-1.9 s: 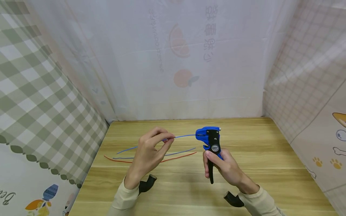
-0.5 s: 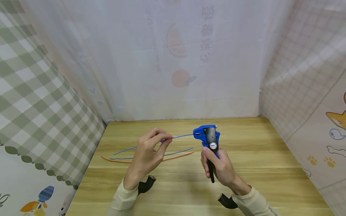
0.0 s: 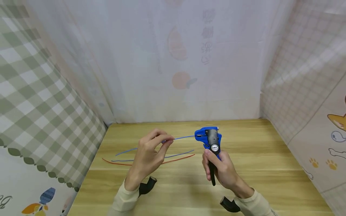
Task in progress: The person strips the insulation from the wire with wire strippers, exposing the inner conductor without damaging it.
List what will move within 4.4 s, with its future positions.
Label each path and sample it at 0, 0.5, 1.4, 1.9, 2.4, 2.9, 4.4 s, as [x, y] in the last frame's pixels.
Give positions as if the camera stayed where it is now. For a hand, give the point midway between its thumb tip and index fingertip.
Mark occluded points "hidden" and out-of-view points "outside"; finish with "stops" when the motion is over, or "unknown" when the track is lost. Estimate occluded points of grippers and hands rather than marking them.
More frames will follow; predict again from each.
blue and black wire stripper: [215, 148] [214, 148] [214, 148] [214, 148] [228, 143] [233, 144] [241, 146]
short blue wire: [161, 142] [161, 142] [161, 142] [161, 142] [148, 140] [149, 139] [156, 140]
left hand: [176, 142] [176, 142] [175, 142] [175, 142] [163, 138] [163, 138] [171, 139]
right hand: [209, 160] [209, 160] [210, 160] [210, 160] [222, 154] [228, 154] [236, 155]

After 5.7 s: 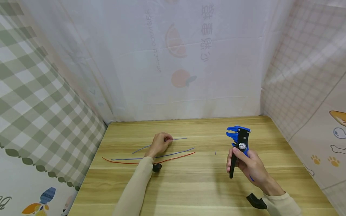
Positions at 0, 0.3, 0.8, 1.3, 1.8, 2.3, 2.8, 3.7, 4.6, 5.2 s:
blue and black wire stripper: [242, 146] [241, 146] [239, 146] [238, 145] [238, 144] [237, 141] [235, 142] [234, 142] [236, 144] [234, 145]
long blue wire: [156, 157] [156, 157] [156, 157] [156, 157] [156, 157] [156, 157] [156, 157] [156, 157] [155, 159] [153, 151]
left hand: [176, 141] [176, 142] [177, 142] [177, 141] [175, 137] [172, 143] [172, 151] [171, 157] [170, 155] [165, 148]
right hand: [237, 155] [236, 155] [234, 155] [233, 154] [232, 152] [231, 149] [230, 150] [229, 150] [231, 152] [230, 154]

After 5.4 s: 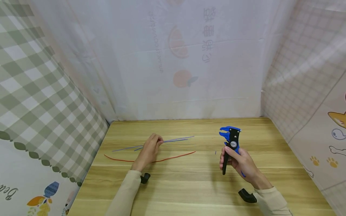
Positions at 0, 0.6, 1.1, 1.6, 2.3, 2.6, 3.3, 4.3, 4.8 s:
blue and black wire stripper: [234, 144] [230, 145] [227, 148] [224, 150] [222, 151] stops
right hand: [229, 153] [226, 154] [222, 158] [220, 160] [217, 161] stops

